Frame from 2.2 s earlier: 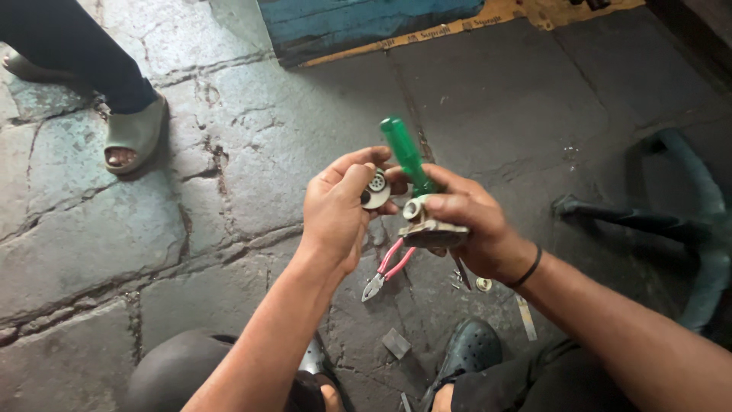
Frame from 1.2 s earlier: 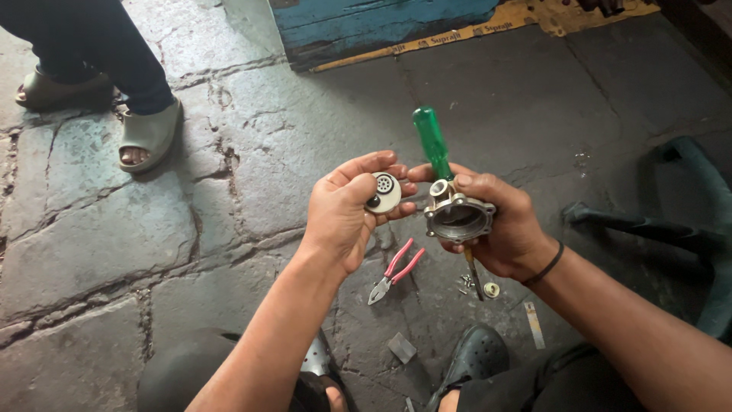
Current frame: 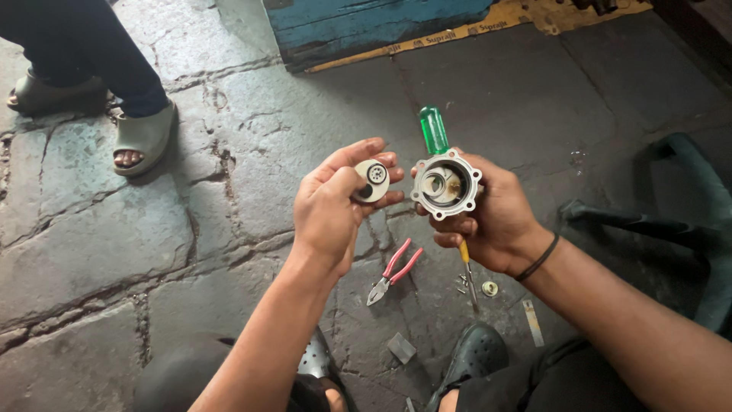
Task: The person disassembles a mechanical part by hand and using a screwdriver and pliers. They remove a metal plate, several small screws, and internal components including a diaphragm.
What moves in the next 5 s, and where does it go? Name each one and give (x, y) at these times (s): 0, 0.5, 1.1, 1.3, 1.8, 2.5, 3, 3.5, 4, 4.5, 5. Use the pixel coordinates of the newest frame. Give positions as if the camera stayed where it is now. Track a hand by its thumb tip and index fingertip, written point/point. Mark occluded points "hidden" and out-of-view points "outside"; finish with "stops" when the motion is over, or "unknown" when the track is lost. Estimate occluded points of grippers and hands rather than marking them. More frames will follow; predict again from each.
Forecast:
green-handled screwdriver with yellow shaft: (439, 150) (442, 148) (447, 151) (447, 153) (451, 155) (452, 157) (452, 156) (448, 156) (447, 155) (429, 168) (485, 156)
round flanged metal housing: (445, 185) (453, 181) (454, 189) (453, 190) (454, 192) (455, 193) (454, 193) (452, 193) (449, 191) (428, 205) (410, 204)
cream plastic valve disc: (371, 181) (373, 172) (381, 167) (379, 173) (362, 188) (359, 189) (358, 188) (350, 189) (323, 198) (383, 244) (369, 234)
left hand: (360, 176)/(380, 145) (344, 163)/(379, 127) (371, 167)/(377, 136) (371, 164)/(372, 143) (371, 182)/(362, 156) (370, 187)/(363, 157) (336, 146)/(362, 154) (329, 142)/(349, 155) (324, 150)/(332, 160) (416, 195)/(411, 196) (399, 188)/(399, 201)
right hand: (459, 150)/(418, 174) (460, 156)/(420, 169) (466, 159)/(421, 168) (464, 161)/(420, 169) (467, 163)/(423, 171) (467, 162)/(427, 173) (468, 163)/(427, 172) (465, 160)/(427, 173) (462, 157)/(426, 175) (439, 166)/(425, 198) (470, 155)/(469, 142)

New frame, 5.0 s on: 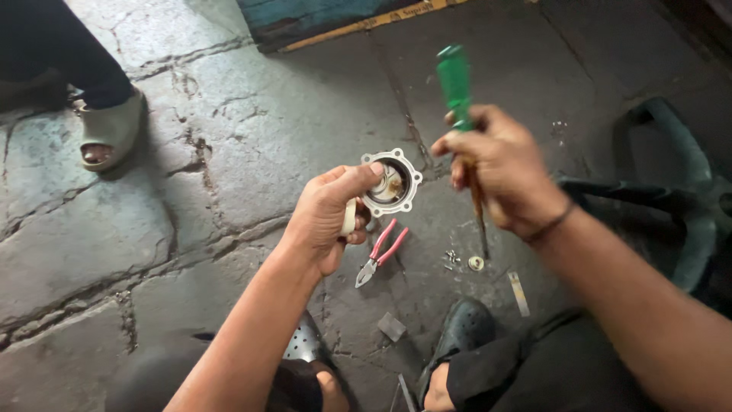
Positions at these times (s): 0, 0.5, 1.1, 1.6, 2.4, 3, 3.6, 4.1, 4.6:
green-handled screwdriver with yellow shaft: (464, 128) (515, 80) (500, 70) (489, 76) (494, 78) (482, 87) (537, 84) (515, 106) (486, 127)
round flanged metal housing: (389, 183) (366, 162) (372, 171) (371, 173) (368, 171) (368, 171) (350, 160) stops
cream plastic valve disc: (348, 217) (338, 206) (343, 209) (342, 211) (340, 209) (340, 207) (345, 211) (342, 218) (344, 218)
left hand: (376, 167)/(378, 181) (356, 162)/(355, 163) (362, 167)/(356, 169) (362, 167)/(358, 169) (359, 165)/(353, 169) (357, 164)/(354, 167) (337, 160)/(377, 169) (343, 163)/(374, 181) (342, 161)/(374, 181)
right hand: (448, 129)/(447, 115) (503, 81)/(514, 62) (444, 102)/(481, 49) (437, 111)/(469, 61) (440, 108)/(471, 59) (432, 122)/(458, 69) (499, 101)/(515, 65) (464, 113)/(489, 97) (431, 132)/(459, 117)

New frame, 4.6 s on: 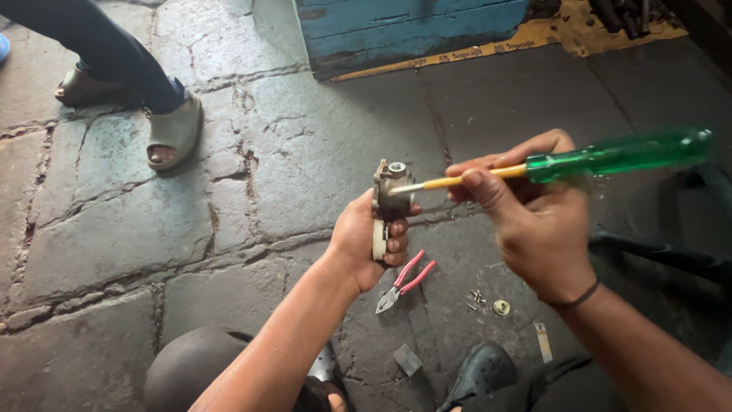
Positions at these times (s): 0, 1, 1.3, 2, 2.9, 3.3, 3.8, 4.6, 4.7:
green-handled screwdriver with yellow shaft: (526, 171) (522, 177) (509, 192) (511, 193) (506, 198) (513, 193) (507, 197) (509, 187) (511, 187)
round flanged metal housing: (392, 190) (388, 187) (383, 186) (379, 185) (376, 180) (382, 186) (378, 182) stops
left hand: (384, 187)/(412, 209) (382, 188)/(409, 209) (379, 189)/(404, 207) (376, 190)/(399, 207) (372, 185)/(398, 203) (378, 191)/(403, 208) (376, 186)/(400, 207) (379, 189)/(393, 204) (378, 188)/(390, 204)
right hand: (475, 170)/(502, 159) (471, 174)/(501, 161) (460, 188)/(488, 175) (459, 191)/(491, 174) (452, 199)/(486, 182) (459, 192)/(491, 174) (452, 200)/(485, 180) (458, 198)/(487, 178) (459, 194)/(488, 177)

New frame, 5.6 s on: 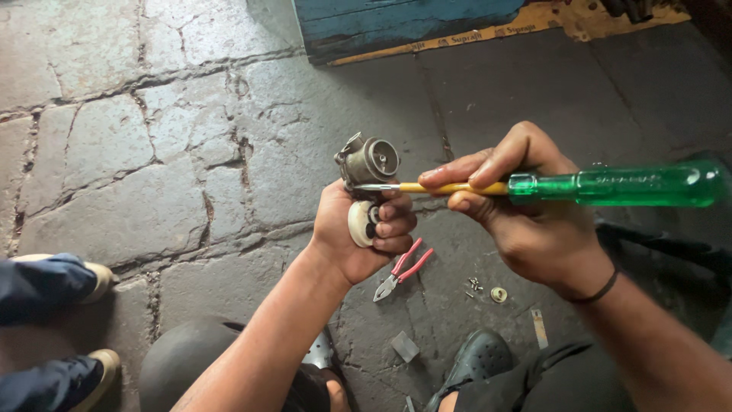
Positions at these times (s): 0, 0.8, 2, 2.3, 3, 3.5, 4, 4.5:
green-handled screwdriver with yellow shaft: (508, 189) (512, 189) (579, 120) (579, 121) (455, 179) (446, 188) (487, 181) (496, 186)
round flanged metal housing: (368, 164) (367, 165) (349, 164) (355, 166) (396, 193) (399, 198) (440, 148) (441, 156)
cream plastic valve disc: (363, 223) (365, 225) (356, 222) (362, 224) (383, 246) (384, 257) (387, 301) (367, 309)
left hand: (374, 177)/(383, 196) (373, 176)/(392, 190) (359, 170)/(383, 184) (365, 175)/(391, 190) (393, 193)/(425, 221) (395, 205)/(437, 232) (405, 290)/(412, 277) (376, 293)/(375, 281)
right hand: (453, 195)/(482, 176) (458, 198)/(483, 180) (544, 112)/(547, 106) (558, 107)/(554, 104) (417, 207)/(415, 165) (418, 211)/(423, 180) (461, 158)/(460, 161) (459, 159)/(471, 172)

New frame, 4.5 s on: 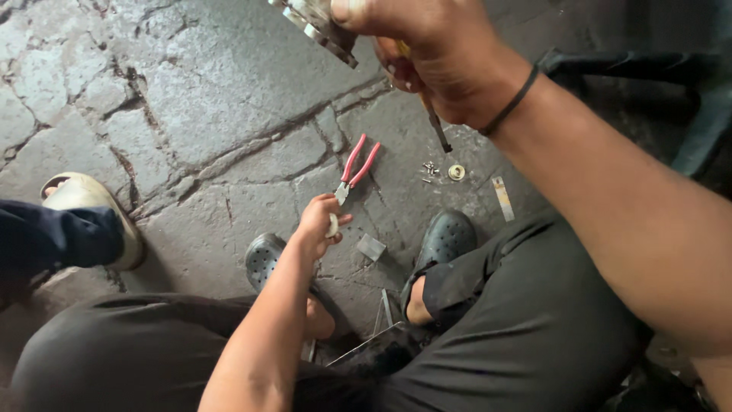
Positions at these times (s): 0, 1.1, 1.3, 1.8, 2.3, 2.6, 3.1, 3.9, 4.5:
green-handled screwdriver with yellow shaft: (406, 54) (364, 50) (323, 53) outside outside outside outside outside outside
round flanged metal housing: (320, 21) (329, 82) (331, 89) (268, 95) (262, 88) (264, 87) (259, 84) (256, 83) (253, 85)
cream plastic valve disc: (332, 225) (308, 216) stops
left hand: (338, 208)/(338, 195) (324, 110)/(337, 138) (279, 22)/(332, 60) (249, 50)/(272, 44) (252, 46)/(250, 34) (264, 52)/(260, 36) (259, 45)/(261, 31) (260, 44)/(264, 30) (262, 51)/(262, 38)
right hand: (345, 21)/(370, 39) (335, 97)/(346, 46) (314, 113)/(320, 51) outside outside outside outside outside outside

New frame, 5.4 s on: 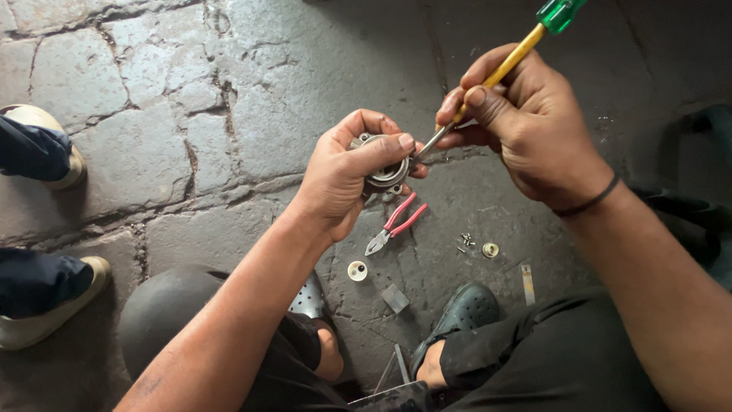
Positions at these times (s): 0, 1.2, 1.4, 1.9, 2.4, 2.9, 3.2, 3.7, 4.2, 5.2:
green-handled screwdriver with yellow shaft: (532, 39) (532, 43) (521, 45) (546, 40) (538, 47) (554, 50) (597, 43) (555, 59) (595, 48) (528, 47)
round flanged metal housing: (382, 164) (384, 160) (383, 158) (386, 156) (395, 161) (413, 179) (399, 176) (398, 172) (388, 174) (387, 180)
left hand: (406, 140)/(394, 134) (404, 134)/(392, 128) (402, 127)/(390, 124) (402, 125)/(392, 123) (414, 131)/(404, 129) (437, 167)/(427, 148) (405, 138)/(423, 134) (411, 141)/(420, 133) (384, 119)/(414, 147) (393, 130)/(411, 159)
right hand: (474, 88)/(468, 79) (470, 91)/(467, 82) (460, 96)/(457, 85) (480, 84)/(478, 76) (477, 97)/(475, 86) (496, 102)/(499, 87) (524, 86)/(521, 77) (490, 107)/(488, 93) (509, 92)/(510, 75) (471, 103)/(461, 91)

